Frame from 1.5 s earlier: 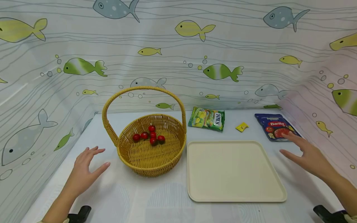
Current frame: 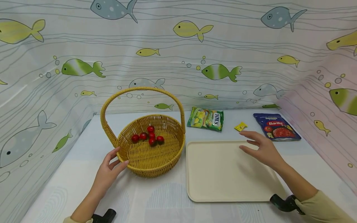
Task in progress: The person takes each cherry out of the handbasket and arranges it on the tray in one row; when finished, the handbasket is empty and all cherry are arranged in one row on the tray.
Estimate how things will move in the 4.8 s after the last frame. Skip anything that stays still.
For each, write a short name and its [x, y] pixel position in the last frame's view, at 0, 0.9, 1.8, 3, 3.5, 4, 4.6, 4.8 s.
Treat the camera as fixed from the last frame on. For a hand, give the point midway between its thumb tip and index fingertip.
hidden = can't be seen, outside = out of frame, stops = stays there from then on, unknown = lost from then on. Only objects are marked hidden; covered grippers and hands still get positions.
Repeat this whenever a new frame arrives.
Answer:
right hand: [238, 140] [211, 138] [183, 140] [150, 128] [143, 126] [150, 138] [158, 142] [153, 141]

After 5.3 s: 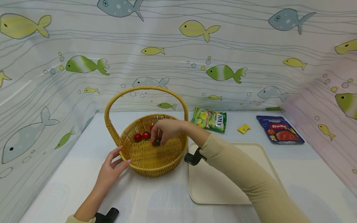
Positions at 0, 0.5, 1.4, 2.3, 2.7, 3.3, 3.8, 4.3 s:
dark red cherry: [157, 142] [169, 153] [202, 162] stops
right hand: [153, 145] [165, 157] [198, 166] [197, 165] [198, 165] [195, 153] [182, 147] [170, 143]

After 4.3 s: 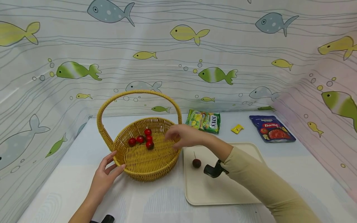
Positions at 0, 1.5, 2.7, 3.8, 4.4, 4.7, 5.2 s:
red cherry: [150, 145] [150, 145] [146, 143] [182, 152] [201, 157] [206, 159] [209, 162]
right hand: [164, 146] [143, 139] [142, 146] [177, 157] [196, 161] [201, 162] [204, 165]

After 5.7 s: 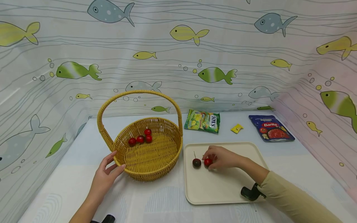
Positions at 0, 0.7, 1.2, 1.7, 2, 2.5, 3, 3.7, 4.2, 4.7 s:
right hand: [203, 166] [201, 156] [191, 150] [176, 147] [167, 145] [151, 145] [142, 139] [142, 135] [144, 139] [144, 142]

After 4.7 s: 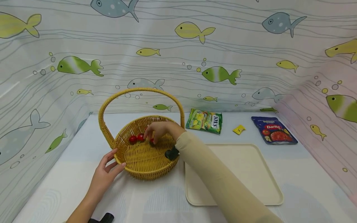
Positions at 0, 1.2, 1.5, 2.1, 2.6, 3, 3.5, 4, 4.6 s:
red cherry: [152, 142] [149, 139] [158, 141] [189, 148] [209, 157] [221, 163] stops
right hand: [145, 141] [145, 142] [154, 143] [185, 152] [206, 162] [217, 167] [220, 167] [219, 167] [220, 160]

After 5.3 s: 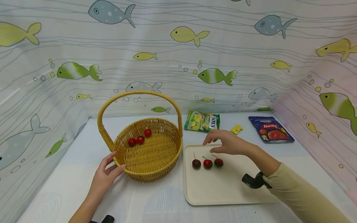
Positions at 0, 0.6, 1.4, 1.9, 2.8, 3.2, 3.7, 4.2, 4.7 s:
red cherry: [147, 133] [147, 133] [147, 133] [147, 133] [148, 132] [147, 133] [149, 145] [147, 143] [145, 142]
right hand: [204, 150] [187, 147] [160, 144] [148, 140] [141, 134] [143, 134] [144, 142] [143, 146] [141, 145]

